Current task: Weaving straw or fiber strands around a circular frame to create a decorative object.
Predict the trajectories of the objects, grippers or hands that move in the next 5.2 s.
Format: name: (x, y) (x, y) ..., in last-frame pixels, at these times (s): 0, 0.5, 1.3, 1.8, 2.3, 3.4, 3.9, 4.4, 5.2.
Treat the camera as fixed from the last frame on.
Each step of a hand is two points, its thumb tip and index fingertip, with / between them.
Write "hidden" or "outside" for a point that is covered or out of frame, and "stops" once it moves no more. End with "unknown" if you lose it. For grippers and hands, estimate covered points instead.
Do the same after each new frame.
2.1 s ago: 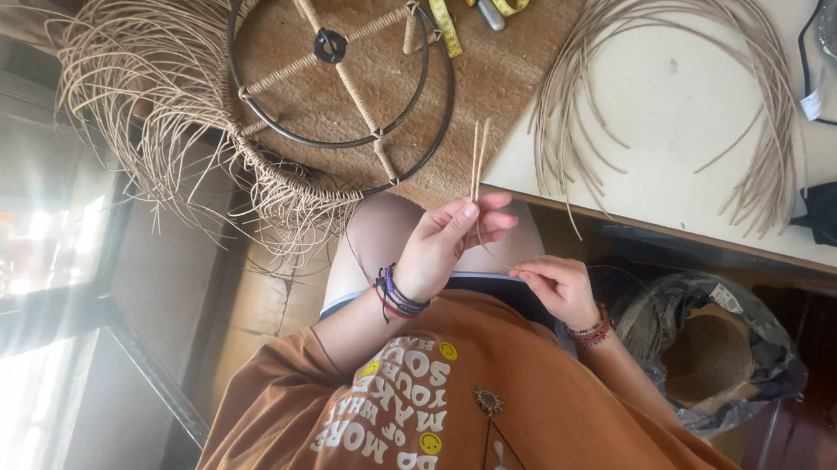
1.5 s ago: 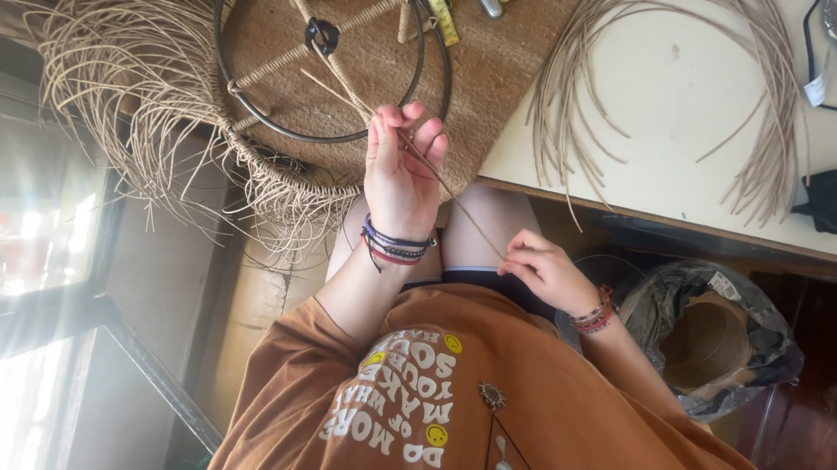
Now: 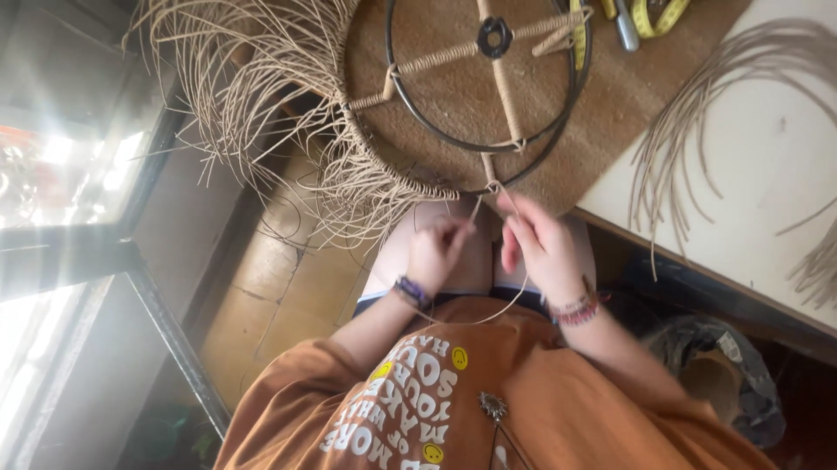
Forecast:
thin tan fiber strand: (504, 308) (513, 218) (510, 209) (494, 180) (482, 183) (483, 229) (735, 250) stops
thin tan fiber strand: hidden hidden hidden hidden hidden hidden hidden (762, 87) (602, 244)
left hand: (472, 227)/(467, 227) (497, 180)/(492, 178) (485, 240)/(492, 225) (392, 115)/(405, 153) (375, 115)/(395, 158) (429, 205)/(425, 232) (576, 240)/(583, 230) (682, 212)/(687, 213) (569, 108)/(584, 135)
right hand: (514, 219)/(499, 202) (509, 208)/(515, 185) (493, 213)/(484, 211) (480, 214)/(495, 230) (475, 226)/(472, 237) (461, 197)/(464, 188) (720, 138)/(713, 131) (758, 98)/(745, 91) (697, 287)/(679, 288)

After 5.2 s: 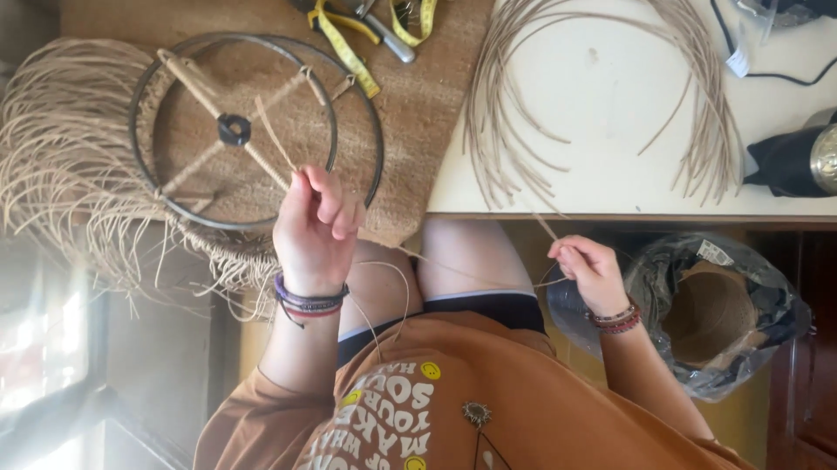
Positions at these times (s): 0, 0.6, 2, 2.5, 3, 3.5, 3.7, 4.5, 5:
thin tan fiber strand: (425, 257) (457, 259) (408, 311) (395, 346) (382, 312) (379, 293) (333, 274) (315, 261) (317, 256)
left hand: (295, 173)/(317, 190) (429, 212)/(457, 197) (351, 264)/(369, 249) (339, 276)/(324, 258) (345, 266)/(336, 256) (341, 267)/(344, 271) (357, 312)/(359, 313) (299, 295)/(302, 278) (291, 283)/(309, 271)
right hand: (564, 248)/(551, 255) (490, 288)/(479, 293) (525, 281)/(508, 273) (314, 238)/(303, 236) (311, 244)/(309, 244) (343, 262)/(335, 246) (348, 282)/(336, 275) (342, 263)/(335, 265) (342, 258)/(337, 253)

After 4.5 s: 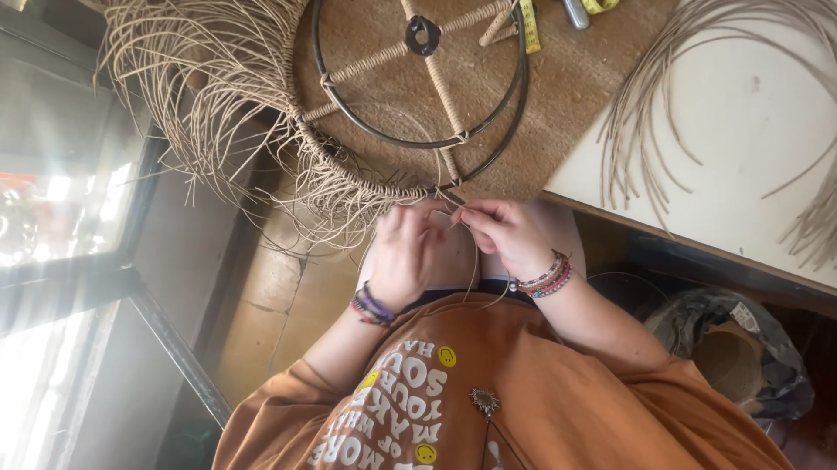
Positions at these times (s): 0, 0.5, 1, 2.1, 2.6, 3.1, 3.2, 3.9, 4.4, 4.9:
thin tan fiber strand: (447, 202) (447, 198) (436, 195) (431, 212) (466, 268) (395, 237) (372, 234) (378, 229) (388, 223) hidden
left hand: (432, 230)/(442, 214) (432, 216)/(449, 209) (350, 124)/(364, 163) (439, 259)/(444, 290) (476, 274)/(443, 285) (394, 228)/(377, 244) (377, 226)/(373, 232) (384, 199)/(377, 195) (400, 210)/(393, 210) (486, 277)/(480, 261)
right hand: (463, 213)/(455, 213) (459, 208)/(453, 202) (448, 210)/(463, 224) (439, 259)/(430, 257) (427, 202)/(431, 190) (424, 197)/(428, 188) (424, 196)/(429, 187) (429, 196)/(425, 187) (412, 203)/(424, 189) (472, 269)/(454, 232)

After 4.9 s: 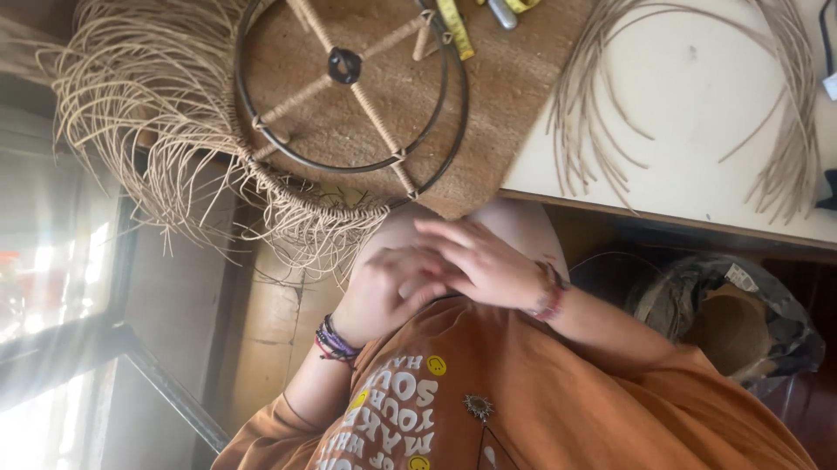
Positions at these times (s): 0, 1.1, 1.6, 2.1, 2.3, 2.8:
left hand: (449, 284)/(442, 269) (498, 219)/(571, 159) (501, 221)/(576, 159) (555, 213)/(594, 163) (579, 303)/(666, 213) (433, 230)/(488, 128)
right hand: (442, 277)/(418, 244) (826, 318)/(753, 224) (832, 323)/(759, 228) (789, 422)/outside (758, 418)/(747, 266) outside

